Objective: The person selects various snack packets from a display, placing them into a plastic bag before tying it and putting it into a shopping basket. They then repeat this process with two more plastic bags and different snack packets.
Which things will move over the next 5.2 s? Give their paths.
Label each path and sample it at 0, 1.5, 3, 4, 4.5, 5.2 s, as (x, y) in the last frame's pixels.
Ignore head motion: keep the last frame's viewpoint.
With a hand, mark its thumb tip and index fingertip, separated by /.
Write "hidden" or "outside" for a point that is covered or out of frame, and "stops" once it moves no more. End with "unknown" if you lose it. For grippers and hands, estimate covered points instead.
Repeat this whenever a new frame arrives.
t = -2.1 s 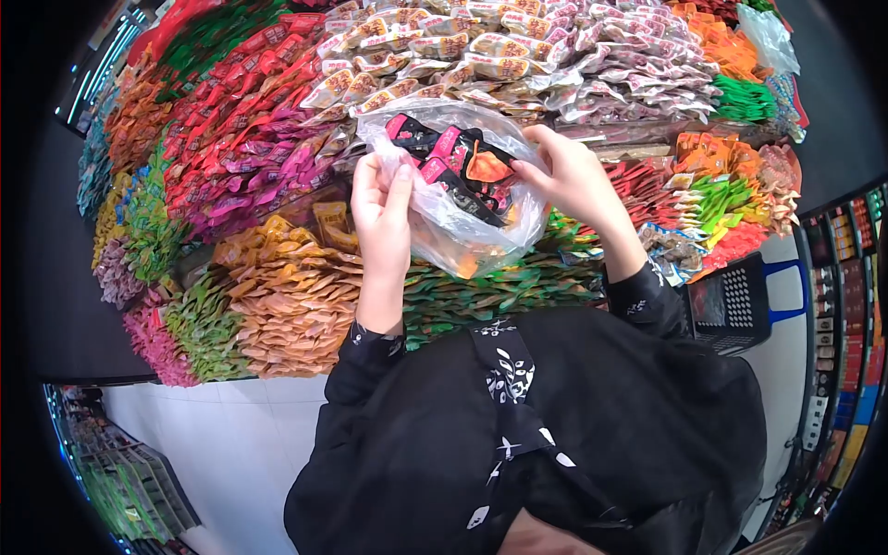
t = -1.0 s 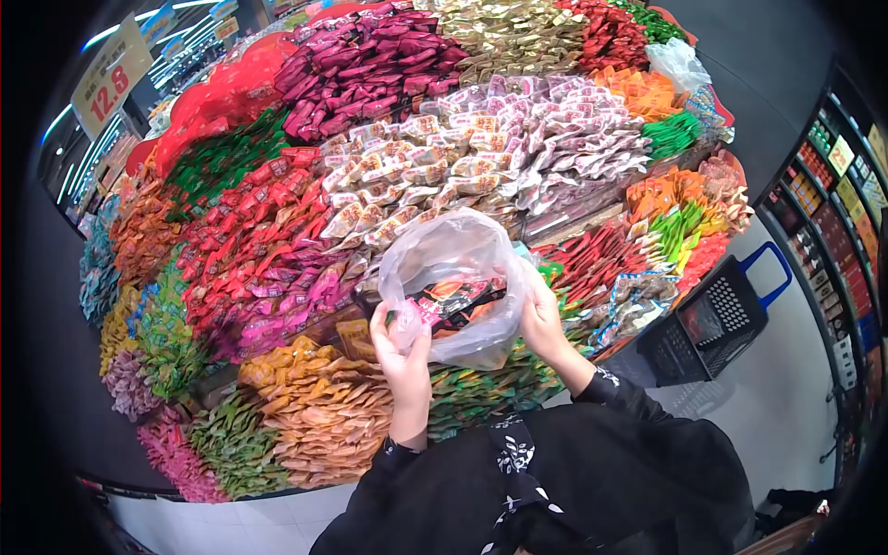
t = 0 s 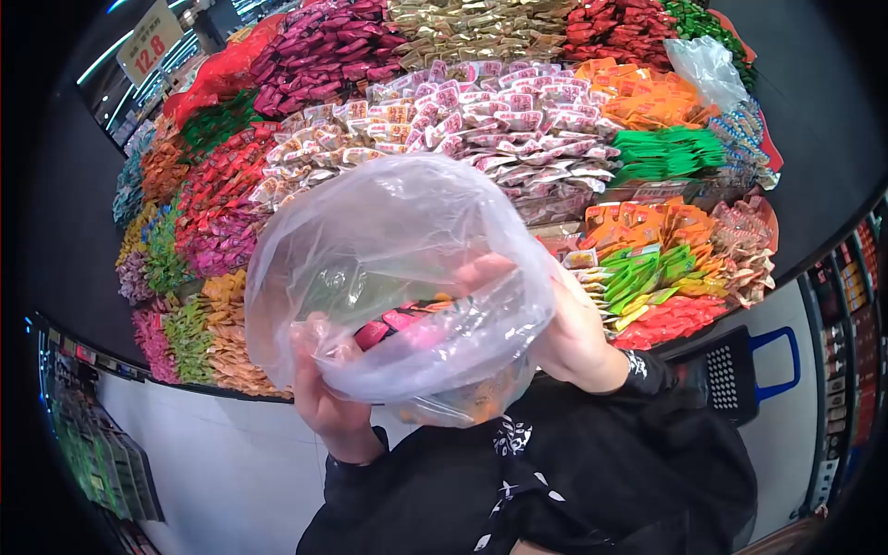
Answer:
clear plastic bag of snacks: (402, 289) (517, 231) (525, 254) stops
bunch of gold snack packets: hidden hidden outside (497, 49) (527, 150) (513, 166)
left hand: (297, 364)/(300, 319) (448, 223)/(407, 176) outside outside (493, 164)/(504, 119) (493, 173)/(499, 136)
right hand: (535, 272)/(481, 245) (619, 203)/(605, 170) outside outside (562, 140)/(544, 109) (539, 157)/(524, 134)

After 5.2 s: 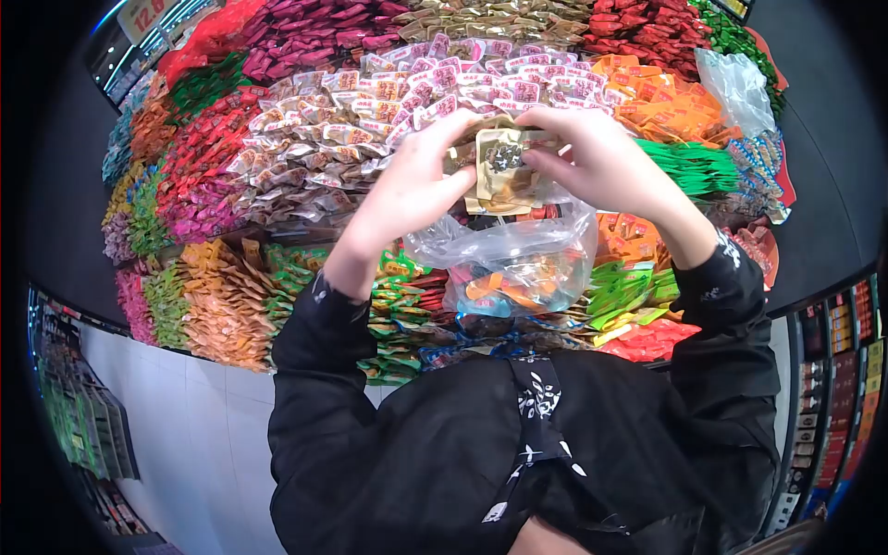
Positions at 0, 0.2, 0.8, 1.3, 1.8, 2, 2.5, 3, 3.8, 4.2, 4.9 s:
clear plastic bag of snacks: (513, 257) (513, 257) (509, 249) (502, 238) (536, 210) (599, 237) (663, 289) (709, 254) (685, 227) (675, 212) (675, 212)
bunch of gold snack packets: (504, 169) (511, 192) (471, 212) (481, 210) (566, 273) (663, 259) (701, 319) (680, 296) (679, 249) (675, 230) (675, 230)
left hand: (479, 175)/(491, 133) (488, 201)/(503, 145) (414, 202)/(416, 185) (408, 210)/(416, 205) (383, 133)/(409, 119) (459, 112)/(489, 104) (645, 174)/(684, 132) (730, 128)/(746, 128) (690, 160)/(675, 131) (697, 57)/(691, 49) outside
right hand: (534, 164)/(520, 135) (531, 182)/(513, 156) (501, 200)/(487, 188) (547, 208)/(553, 162) (693, 157)/(671, 109) (773, 219)/(757, 180) (802, 276)/(801, 254) (814, 246)/(809, 228) (748, 225)/(735, 215) (768, 118)/(755, 99) (671, 1)/outside

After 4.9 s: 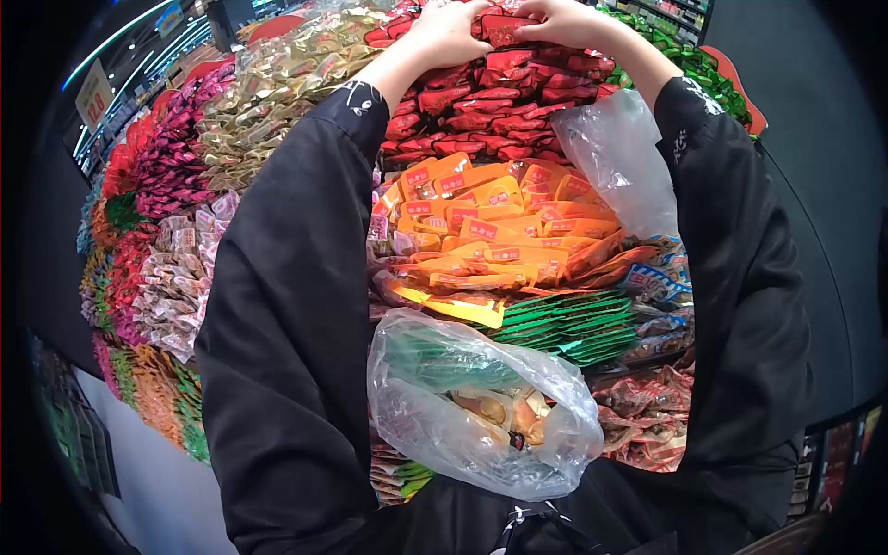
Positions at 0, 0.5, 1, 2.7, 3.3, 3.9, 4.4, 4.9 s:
clear plastic bag of snacks: (483, 405) (483, 405) (483, 405) (483, 405) (504, 446) (486, 450) (504, 442) (528, 428)
bunch of red and black snack packets: (502, 28) (508, 29) (510, 32) hidden (511, 414) (474, 418) (514, 457) (552, 438)
left hand: (478, 36)/outside (479, 35)/(490, 9) (482, 32)/outside (383, 41)/(375, 2) (450, 443)/(449, 422) (381, 462)/(364, 432) (496, 441)/(504, 413) (541, 427)/(546, 406)
right hand: (525, 33)/(523, 9) (531, 52)/(518, 25) (513, 23)/outside unknown

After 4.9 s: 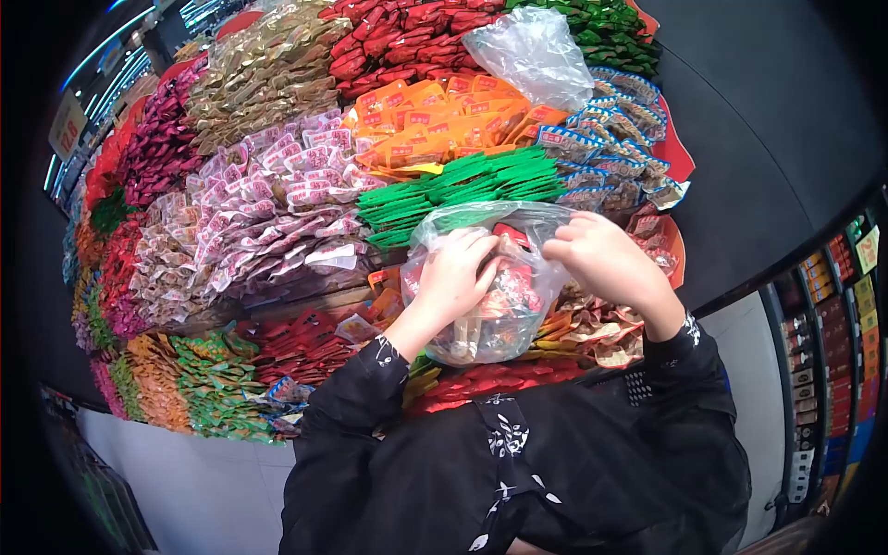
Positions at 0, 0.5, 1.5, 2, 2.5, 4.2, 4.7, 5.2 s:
bunch of red and black snack packets: (511, 275) (505, 272) (494, 266) stops
bunch of green and black snack packets: hidden hidden (553, 3) (554, 5) (556, 10) outside (550, 46) (506, 166)
left hand: (497, 262)/(495, 239) (522, 287)/(522, 246) (498, 84)/(502, 65) outside (538, 9)/outside outside outside (512, 146)/(493, 119)
right hand: (567, 264)/(548, 254) (546, 281)/(531, 256) (557, 12)/outside (564, 12)/(561, 7) (563, 13)/outside outside outside (535, 130)/(524, 108)

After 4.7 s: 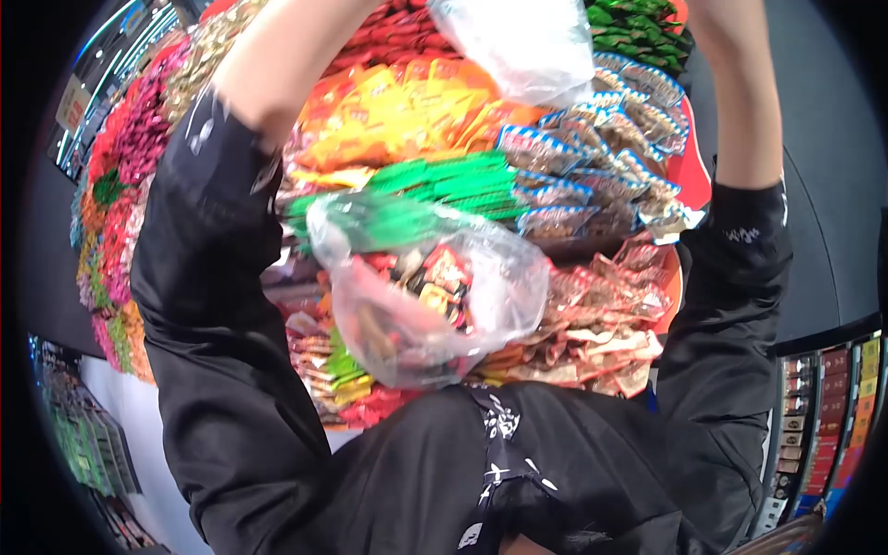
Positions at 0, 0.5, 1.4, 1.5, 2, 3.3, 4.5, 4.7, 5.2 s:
clear plastic bag of snacks: (427, 291) (427, 291) (432, 309) (433, 303) (405, 309) (391, 303) (394, 299) (401, 311) (400, 315)
bunch of red and black snack packets: (416, 277) (416, 277) (414, 309) (418, 314) hidden (380, 292) (372, 284) stops
bunch of green and black snack packets: (502, 21) (361, 218) (416, 220) (403, 229) (368, 287) (357, 392) (437, 334) stops
left hand: outside (339, 204)/(333, 158) (349, 298)/(349, 277) (352, 288)/(356, 280) (296, 297)/(289, 295) (219, 305)/(255, 267) (313, 336)/(302, 269) (328, 326)/(324, 269) (336, 320)/(334, 270)
right hand: outside (395, 168)/(405, 125) (421, 223)/(432, 163) (407, 241)/(412, 179) (372, 317)/(370, 255) (464, 439)/(461, 400) outside (632, 1)/outside outside

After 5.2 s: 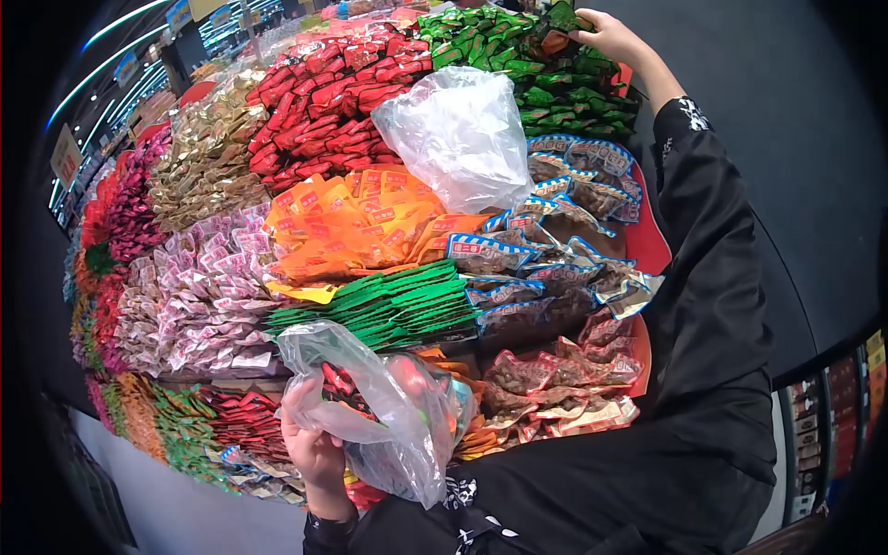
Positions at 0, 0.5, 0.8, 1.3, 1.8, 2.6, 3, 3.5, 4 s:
clear plastic bag of snacks: (377, 409) (376, 411) (368, 410) (350, 431) (326, 452) (368, 440) (340, 476) (349, 490) (350, 463)
bunch of red and black snack packets: (343, 386) (341, 386) (340, 391) (333, 415) (301, 423) hidden hidden hidden hidden
bunch of green and black snack packets: (399, 432) (395, 431) (393, 430) (371, 463) hidden hidden hidden hidden hidden
bunch of green and black snack packets: (555, 33) (557, 47) (582, 22) (205, 416) (313, 448) (374, 467) (354, 500) (353, 493) (352, 488)
left hand: (314, 425)/(309, 381) (313, 428)/(307, 385) (303, 433)/(285, 381) (261, 451)/(249, 397) (243, 439)/(249, 401) (339, 435)/(313, 389) (323, 459)/(306, 431) (352, 495)/(340, 484) (330, 466)/(291, 409)
right hand: (567, 28)/(570, 8) (572, 51)/(570, 26) outside (225, 449)/(176, 381) (317, 434)/(297, 391) (375, 448)/(374, 395) (347, 485)/(329, 435) (336, 488)/(309, 440) (349, 457)/(333, 427)

